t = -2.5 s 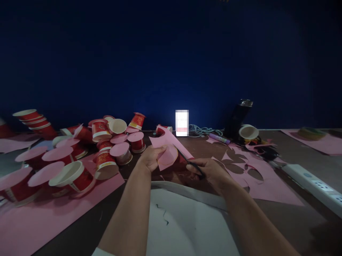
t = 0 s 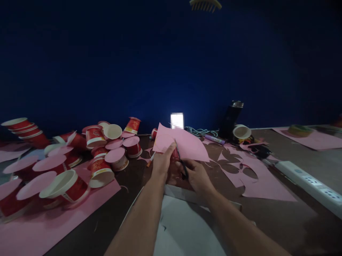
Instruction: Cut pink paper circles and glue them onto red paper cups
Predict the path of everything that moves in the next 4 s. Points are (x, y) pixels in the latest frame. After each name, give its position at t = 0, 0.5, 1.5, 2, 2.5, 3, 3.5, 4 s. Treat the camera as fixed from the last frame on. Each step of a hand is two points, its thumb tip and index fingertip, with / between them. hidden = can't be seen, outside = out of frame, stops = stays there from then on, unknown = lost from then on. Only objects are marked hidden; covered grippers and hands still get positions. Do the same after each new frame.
red paper cup with pink paper top: (174, 154) (172, 156) (171, 157) (166, 153) (166, 152) (166, 154) (168, 154) (169, 155)
left hand: (173, 144)/(172, 146) (171, 146)/(168, 148) (172, 148)/(170, 150) (179, 146)/(177, 156) (176, 153)/(178, 153) (172, 157)/(175, 151) unknown
right hand: (177, 163)/(174, 162) (176, 164)/(175, 163) (181, 169)/(186, 174) (176, 164)/(187, 172) (176, 164)/(189, 169) (174, 167)/(172, 158) (174, 169)/(173, 158) (176, 166)/(173, 160)

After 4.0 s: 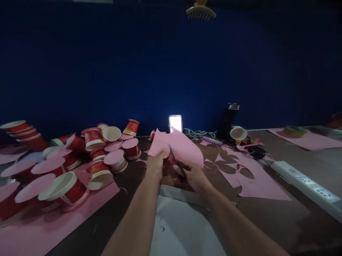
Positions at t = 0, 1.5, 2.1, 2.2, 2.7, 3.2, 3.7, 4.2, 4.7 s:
left hand: (166, 149)/(163, 147) (167, 150)/(166, 148) (166, 151)/(166, 149) (166, 151)/(166, 149) (166, 151)/(166, 150) (168, 153)/(166, 150) (169, 151)/(170, 153) stops

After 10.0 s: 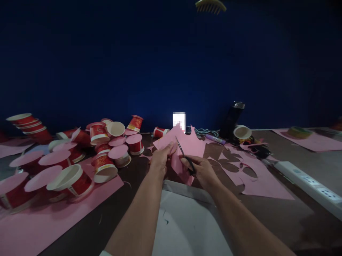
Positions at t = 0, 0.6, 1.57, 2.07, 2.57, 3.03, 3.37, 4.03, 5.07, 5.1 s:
pink paper sheet with scalloped edge: (187, 146) (188, 147) (188, 148) (188, 149) (188, 150) (187, 151) (187, 151) (187, 152) (191, 155) (191, 155)

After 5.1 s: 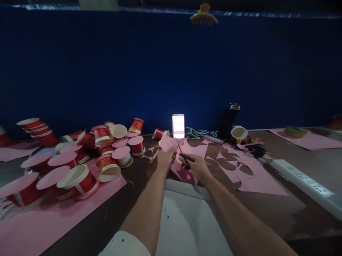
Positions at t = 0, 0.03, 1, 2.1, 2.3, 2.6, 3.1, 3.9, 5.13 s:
right hand: (180, 158)/(179, 154) (180, 158)/(179, 154) (180, 159)/(179, 155) (180, 159)/(179, 156) (180, 160)/(179, 156) (180, 159)/(180, 155) (180, 158)/(179, 155) (181, 158)/(180, 156) (186, 154)/(183, 151)

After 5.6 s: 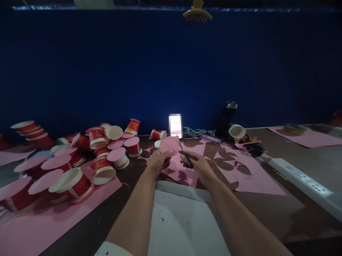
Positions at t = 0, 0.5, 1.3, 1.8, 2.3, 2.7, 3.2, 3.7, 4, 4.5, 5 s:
left hand: (175, 150)/(171, 153) (174, 151)/(170, 154) (173, 149)/(169, 152) (173, 148)/(169, 151) (172, 148)/(169, 150) (171, 147)/(168, 150) (169, 147)/(167, 150) (169, 145)/(166, 148) (171, 146)/(171, 149) stops

